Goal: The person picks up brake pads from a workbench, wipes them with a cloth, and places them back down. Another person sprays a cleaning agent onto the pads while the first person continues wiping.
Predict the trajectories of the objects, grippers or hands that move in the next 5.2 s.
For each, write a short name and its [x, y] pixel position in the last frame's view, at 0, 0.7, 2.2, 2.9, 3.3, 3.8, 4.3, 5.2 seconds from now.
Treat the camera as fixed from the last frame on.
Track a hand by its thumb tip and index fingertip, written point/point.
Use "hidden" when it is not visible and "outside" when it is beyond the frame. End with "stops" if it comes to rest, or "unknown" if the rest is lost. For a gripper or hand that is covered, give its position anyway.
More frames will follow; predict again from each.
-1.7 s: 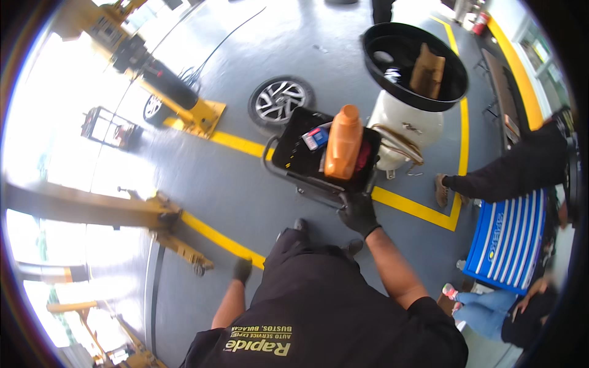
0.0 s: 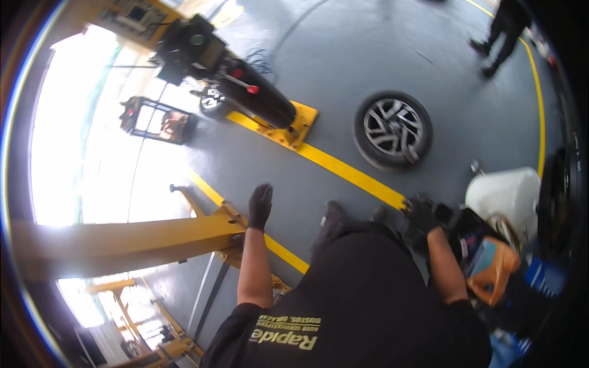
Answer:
dark brake pad: [410, 153] [410, 153] [390, 145] [229, 125] [181, 166] [152, 175] [131, 139] [135, 97]
dark brake pad: [412, 156] [412, 156] [395, 142] [229, 107] [173, 157] [143, 137] [145, 93] [157, 64]
left hand: [271, 194]/[271, 189] [190, 35]/[184, 29] [233, 30]/[225, 22] [208, 162]/[211, 153] [181, 170]/[183, 166] [151, 179]/[152, 181] [129, 141]/[131, 142] [132, 95]/[133, 98]
right hand: [399, 211]/[402, 203] [378, 164]/[378, 160] [394, 149]/[395, 150] [233, 111]/[229, 105] [178, 153]/[178, 153] [144, 132]/[146, 132] [145, 88]/[142, 92] [155, 61]/[157, 62]

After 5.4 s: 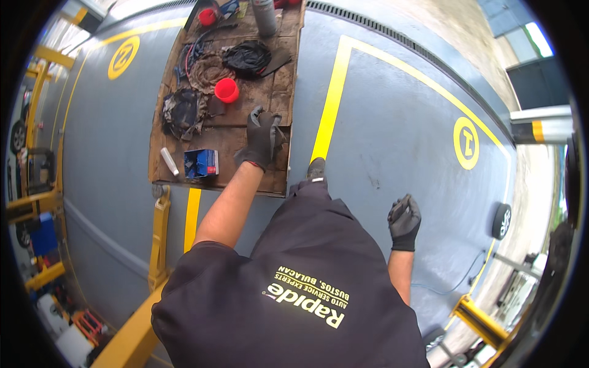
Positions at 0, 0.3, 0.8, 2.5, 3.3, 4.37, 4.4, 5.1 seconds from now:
dark brake pad: [277, 138] [259, 149] hidden [277, 181] [274, 175] [274, 175] [274, 175] [283, 187]
dark brake pad: [398, 212] [403, 134] [280, 152] stops
dark sandpaper sheet: [277, 61] [277, 61] [277, 61] [273, 77] [267, 57] [274, 109] [275, 112] [269, 175]
left hand: [278, 117]/[263, 109] [252, 130]/[233, 123] [279, 172]/[257, 179] [289, 179]/[277, 191] [283, 183]/[269, 190] [272, 123]/[264, 131] [273, 127]/[265, 136] [284, 171]/[282, 185]
right hand: [410, 202]/[405, 194] [406, 120]/[400, 111] [290, 152]/[265, 147] [276, 75]/[252, 64] [264, 39]/[249, 35] [279, 113]/[265, 121] [282, 117]/[271, 126] [281, 171]/[278, 187]

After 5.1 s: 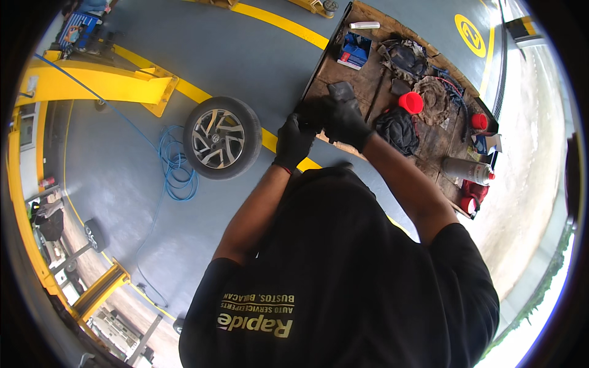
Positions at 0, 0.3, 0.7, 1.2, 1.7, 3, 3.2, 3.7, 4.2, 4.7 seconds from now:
dark brake pad: [305, 118] [305, 117] [309, 115] [329, 112] [330, 113] [306, 114] [312, 113] [308, 113] [310, 116] [305, 115]
dark sandpaper sheet: [316, 110] [315, 114] [321, 107] [396, 125] [390, 139] [317, 106] [323, 105] [319, 107] [320, 111] [313, 109]
left hand: [319, 124]/[305, 118] [319, 126]/[308, 125] [320, 124]/[306, 124] [326, 128]/[320, 111] [327, 129]/[326, 110] [316, 120]/[315, 108] [316, 121]/[313, 113] [317, 121]/[315, 109] [321, 125]/[316, 115] [318, 122]/[318, 108]
right hand: [320, 121]/[307, 113] [317, 123]/[305, 116] [323, 113]/[314, 106] [393, 134]/[394, 118] [386, 144]/[386, 127] [315, 119]/[305, 112] [317, 117]/[307, 111] [315, 121]/[304, 114] [323, 123]/[313, 112] [313, 120]/[310, 114]

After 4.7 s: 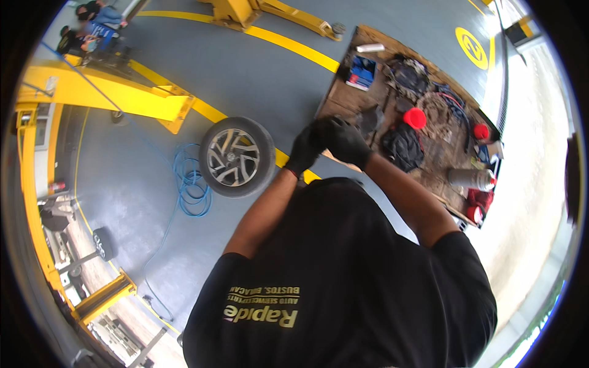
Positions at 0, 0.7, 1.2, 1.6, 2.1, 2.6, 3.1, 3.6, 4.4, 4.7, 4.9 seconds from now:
left hand: [330, 139]/[329, 127] [330, 140]/[323, 126] [330, 141]/[328, 128] [329, 144]/[324, 138] [328, 142]/[324, 137] [328, 141]/[325, 136] [328, 141]/[324, 139] [326, 137]/[330, 132] [335, 139]/[329, 129] [328, 136]/[330, 130] [325, 140]/[325, 134]

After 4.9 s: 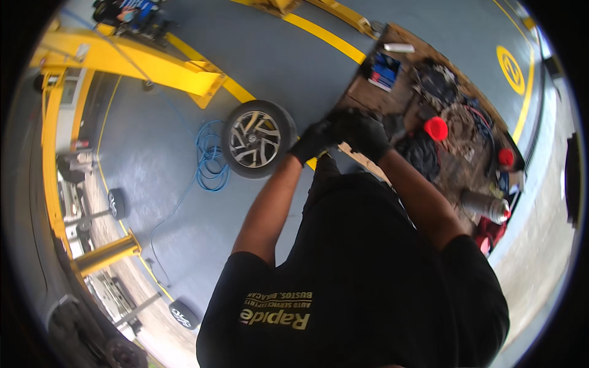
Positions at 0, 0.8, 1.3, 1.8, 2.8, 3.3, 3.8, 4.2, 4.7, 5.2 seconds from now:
dark brake pad: [359, 129] [359, 129] [359, 129] [359, 129] [359, 129] [354, 141] [325, 125] [326, 125] [323, 127] [321, 128]
dark sandpaper sheet: [341, 121] [340, 123] [339, 117] [385, 118] [404, 153] [407, 136] [333, 115] [334, 118] [331, 121] [329, 123]
left hand: [333, 135]/[335, 129] [333, 141]/[333, 136] [334, 142]/[335, 131] [334, 140]/[325, 129] [336, 126]/[344, 127] [337, 141]/[327, 122] [332, 138]/[323, 132] [332, 139]/[321, 134] [331, 140]/[320, 131] [331, 140]/[319, 130]
right hand: [343, 138]/[333, 124] [341, 138]/[336, 127] [338, 131]/[331, 124] [392, 123]/[388, 109] [406, 172]/[407, 155] [404, 144]/[403, 126] [329, 132]/[323, 124] [332, 130]/[328, 121] [330, 131]/[325, 124] [328, 132]/[326, 125]

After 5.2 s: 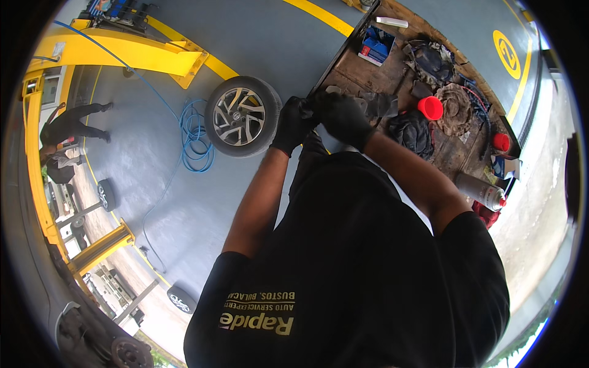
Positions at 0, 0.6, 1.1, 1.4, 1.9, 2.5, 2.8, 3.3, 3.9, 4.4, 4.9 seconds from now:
dark brake pad: [311, 106] [316, 104] [315, 105] [317, 103] [319, 104] [319, 103] [324, 102] [315, 109] [314, 112] stops
dark sandpaper sheet: [319, 100] [325, 96] [325, 97] [327, 95] [329, 95] [330, 97] [335, 89] [325, 107] [322, 107] [323, 101] [321, 101]
left hand: [322, 118]/[308, 108] [324, 119]/[314, 109] [324, 118]/[315, 109] [324, 118]/[313, 109] [324, 119]/[312, 108] [323, 119]/[312, 108] [323, 120]/[311, 108] [325, 115]/[309, 103] [321, 117]/[307, 107] [320, 118]/[304, 107] [318, 121]/[304, 123]
right hand: [318, 109]/[316, 103] [320, 112]/[314, 106] [325, 109]/[325, 100] [325, 110]/[323, 101] [328, 107]/[324, 95] [328, 113]/[320, 93] [338, 92]/[332, 81] [328, 115]/[322, 103] [325, 116]/[321, 99] [320, 111]/[317, 99] [322, 111]/[314, 98]

